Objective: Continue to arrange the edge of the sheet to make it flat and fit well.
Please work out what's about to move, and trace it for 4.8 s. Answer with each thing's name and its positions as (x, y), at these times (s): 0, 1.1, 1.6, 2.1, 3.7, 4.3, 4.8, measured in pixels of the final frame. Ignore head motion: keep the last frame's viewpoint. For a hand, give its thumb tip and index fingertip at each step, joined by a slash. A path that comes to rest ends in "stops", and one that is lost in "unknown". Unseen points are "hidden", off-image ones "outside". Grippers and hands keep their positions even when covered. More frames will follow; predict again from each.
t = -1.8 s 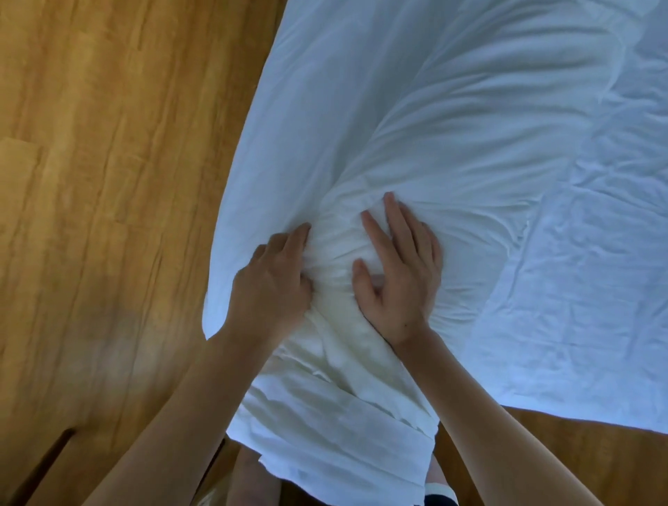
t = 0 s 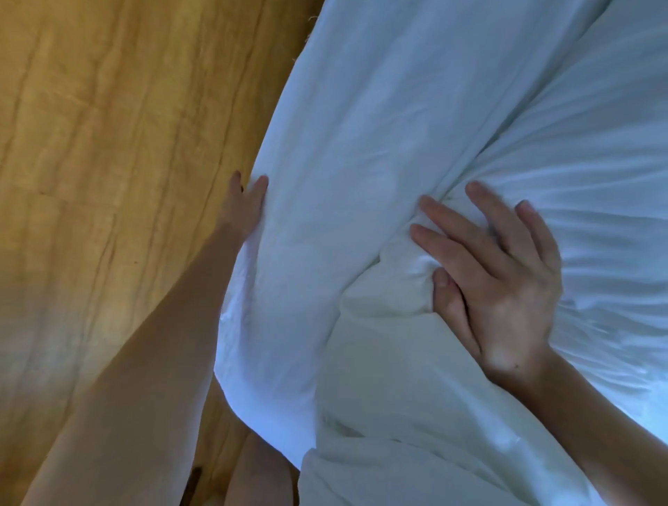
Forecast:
white bed sheet: (438, 209) (566, 274) (591, 316) (627, 296) outside outside (541, 218)
left hand: (262, 174)/(241, 174) outside/(435, 404) outside (555, 498)/(407, 379) outside outside outside
right hand: (442, 254)/(418, 225) (501, 276)/(526, 231) (541, 289)/(563, 227) (544, 314)/(658, 258) outside (532, 384)/(488, 329) (505, 369)/(456, 318)

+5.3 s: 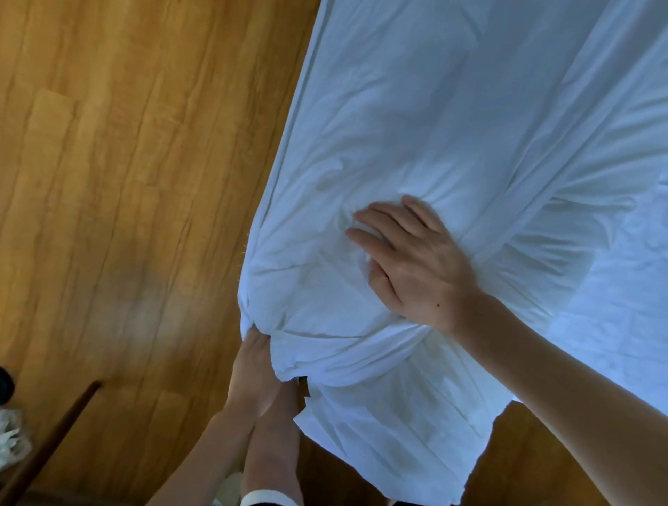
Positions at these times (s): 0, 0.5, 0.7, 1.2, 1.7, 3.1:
white bed sheet: (428, 188) (423, 184) (425, 179) (417, 176) (438, 173) (458, 175)
left hand: (293, 363)/(299, 321) (322, 475)/(332, 457) (277, 381)/(306, 369) (316, 273)/(310, 239) (312, 271)/(320, 249) (332, 262)/(318, 225)
right hand: (375, 253)/(360, 231) (359, 260)/(352, 232) (352, 260)/(348, 230) (338, 259)/(345, 222) (359, 257)/(400, 252) (335, 254)/(358, 231)

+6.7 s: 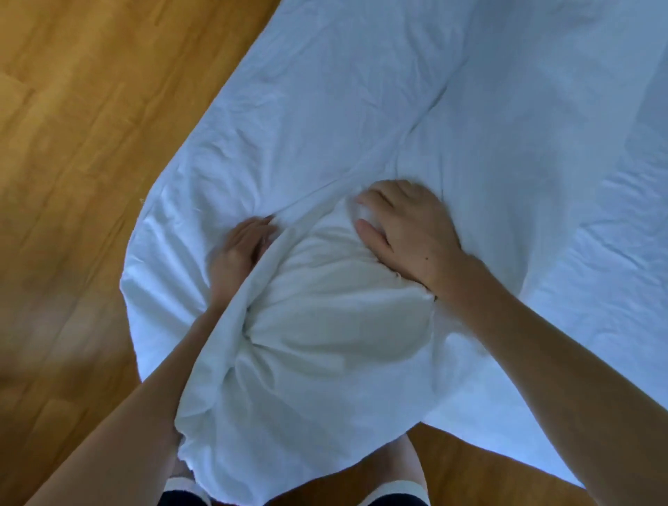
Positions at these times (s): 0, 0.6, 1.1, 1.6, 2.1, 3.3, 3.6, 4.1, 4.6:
white bed sheet: (376, 198) (390, 220) (402, 237) (438, 263) (496, 281) (509, 295) (544, 297) (609, 304) (614, 316)

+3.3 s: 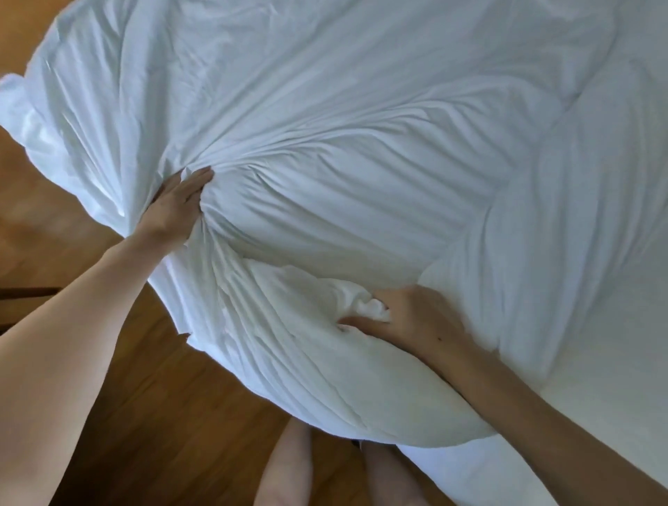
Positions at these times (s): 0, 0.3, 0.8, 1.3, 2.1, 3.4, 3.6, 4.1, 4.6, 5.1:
white bed sheet: (355, 167) (384, 170) (438, 176) (486, 247) (516, 293) (568, 394) (562, 385) (591, 407) (618, 404) (608, 429)
left hand: (206, 183)/(211, 169) (196, 197)/(209, 171) (354, 198)/(366, 161) (388, 309)/(372, 271) (489, 399)/(470, 355) (436, 381)/(414, 343) (540, 426)/(517, 374) (532, 445)/(535, 409) (528, 442)/(525, 405) outside
right hand: (333, 320)/(379, 324) (506, 408)/(522, 439) (471, 273)/(473, 266) (595, 349)/(629, 370) (514, 418)/(525, 424) outside (607, 504)/(604, 493) outside outside outside

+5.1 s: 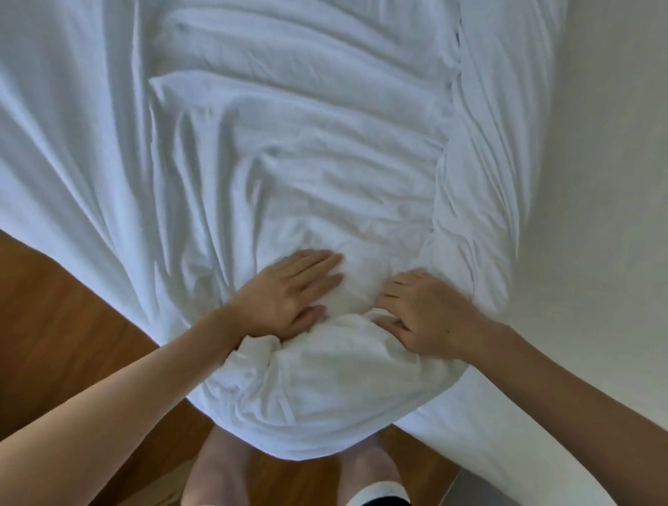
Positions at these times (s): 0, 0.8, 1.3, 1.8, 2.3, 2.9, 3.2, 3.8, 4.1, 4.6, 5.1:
white bed sheet: (292, 157) (325, 199) outside outside outside outside outside outside outside outside outside
left hand: (328, 302)/(337, 271) (289, 283)/(290, 254) (11, 485)/(55, 405) outside unknown
right hand: (371, 314)/(389, 315) (485, 385)/(493, 404) (195, 386)/(216, 362) outside outside outside outside outside outside outside outside

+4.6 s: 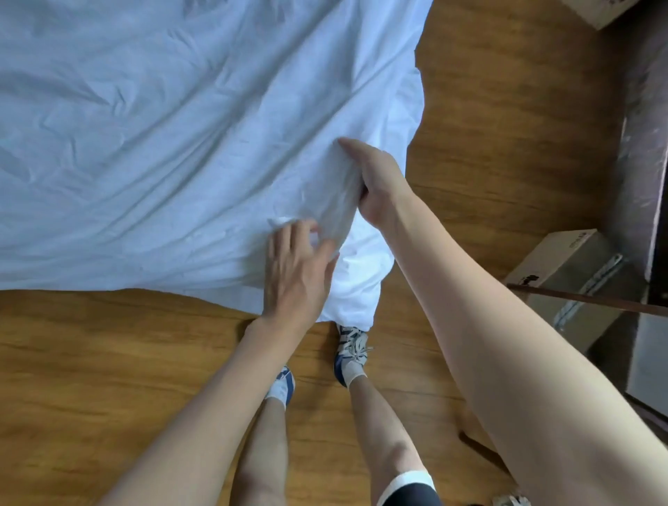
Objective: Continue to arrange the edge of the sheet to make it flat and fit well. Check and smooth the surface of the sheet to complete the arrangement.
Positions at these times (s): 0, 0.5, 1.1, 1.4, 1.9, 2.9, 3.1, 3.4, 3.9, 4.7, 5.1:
white bed sheet: (209, 136) (218, 166) (230, 179) (233, 177) (246, 206) (254, 226) (257, 223) (255, 229) (257, 238) (236, 256) (166, 224)
left hand: (324, 254)/(322, 251) (334, 333)/(349, 310) (349, 355)/(350, 330) (341, 355)/(335, 305) (301, 321)/(305, 311) (303, 320)/(309, 327) (303, 301)/(309, 308) (309, 303)/(306, 302) (302, 320)/(303, 315) (323, 275)/(307, 241) (319, 360)/(306, 317)
right hand: (334, 143)/(332, 150) (376, 230)/(365, 250) (355, 307)/(357, 299) (351, 293)/(357, 307) (362, 288)/(360, 287) (360, 280)/(362, 289) (359, 267)/(360, 275) (353, 277)/(355, 284) (357, 303)/(362, 297) (355, 233)/(365, 234) (384, 337)/(384, 317)

